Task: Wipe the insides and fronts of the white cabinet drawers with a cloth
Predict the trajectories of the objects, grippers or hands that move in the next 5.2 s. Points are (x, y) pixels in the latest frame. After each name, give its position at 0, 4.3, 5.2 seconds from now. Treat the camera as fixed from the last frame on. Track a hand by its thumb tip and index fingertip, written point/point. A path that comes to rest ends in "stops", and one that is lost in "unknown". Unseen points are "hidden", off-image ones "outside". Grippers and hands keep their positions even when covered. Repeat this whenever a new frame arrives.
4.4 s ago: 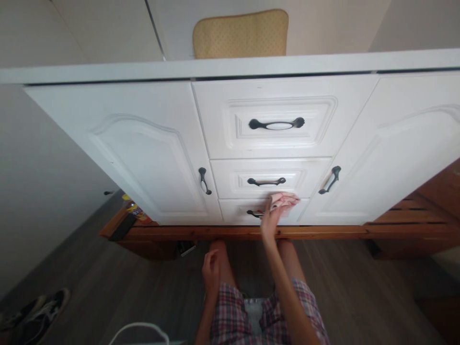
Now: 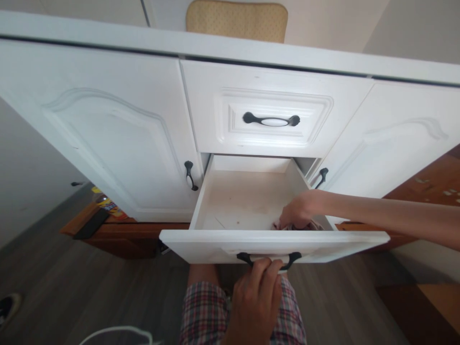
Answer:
pink and white cloth: (295, 225) (256, 171) (216, 177)
right hand: (300, 229)/(289, 235) (262, 161)/(253, 164) (218, 177)/(214, 171)

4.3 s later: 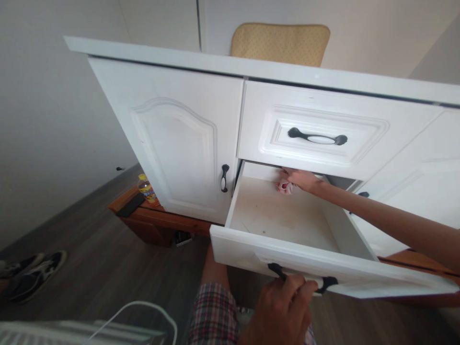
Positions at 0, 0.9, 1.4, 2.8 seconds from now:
pink and white cloth: (285, 184) (246, 183) hidden outside
white drawer with black handle: (305, 269) (302, 267) (303, 267) (291, 200)
left hand: (307, 303)/(317, 285) (307, 304)/(316, 285) (304, 301)/(315, 284) (290, 219)/(296, 209)
right hand: (292, 175)/(281, 176) (247, 183)/(244, 177) unknown

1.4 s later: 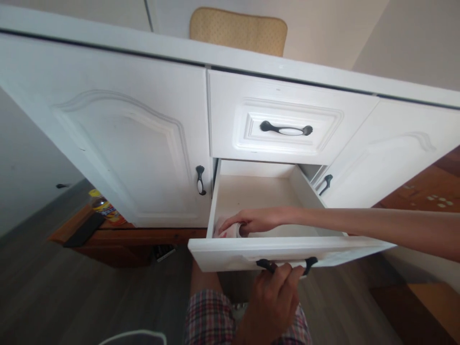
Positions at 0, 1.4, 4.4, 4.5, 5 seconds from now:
pink and white cloth: hidden (346, 305) (271, 199) (314, 199) (357, 294)
white drawer with black handle: (287, 256) (270, 192) (266, 184) stops
white drawer with black handle: hidden (276, 222) (276, 222) (276, 222) (257, 216)
left hand: (292, 287)/(299, 268) (271, 210)/(275, 199) (297, 281)/(300, 320) (257, 234)/(264, 243) (255, 235)/(259, 219)

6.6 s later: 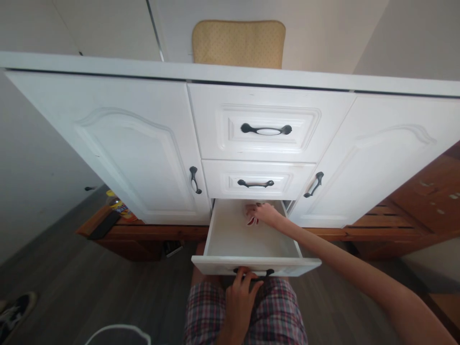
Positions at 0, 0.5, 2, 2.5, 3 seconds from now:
pink and white cloth: (252, 214) (263, 214) hidden hidden (224, 251)
right hand: (256, 215)/(249, 215) (263, 219)/(258, 219) unknown

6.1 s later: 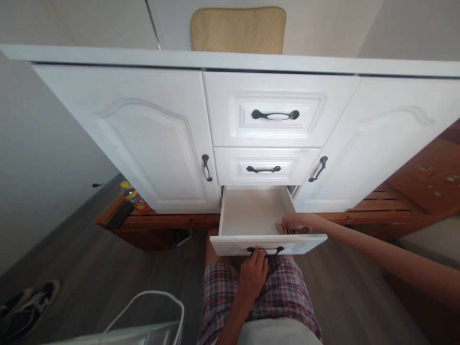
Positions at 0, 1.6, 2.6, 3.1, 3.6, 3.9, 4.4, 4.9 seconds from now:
pink and white cloth: hidden hidden (216, 199) (268, 208) (290, 200) (294, 204) hidden hidden
white drawer with black handle: (264, 168) (264, 168) (264, 168) (264, 168) (264, 168) (264, 168) (262, 169) (270, 197)
white drawer with black handle: (267, 245) (258, 200) (257, 200) (257, 200) (257, 200) (257, 200) (257, 200) hidden
left hand: (263, 259)/(267, 254) (254, 212)/(259, 202) (220, 259)/(225, 252) (221, 260)/(226, 256) (225, 247)/(230, 247) (240, 212)/(246, 209) (264, 175)/(264, 172) (273, 210)/(275, 206)

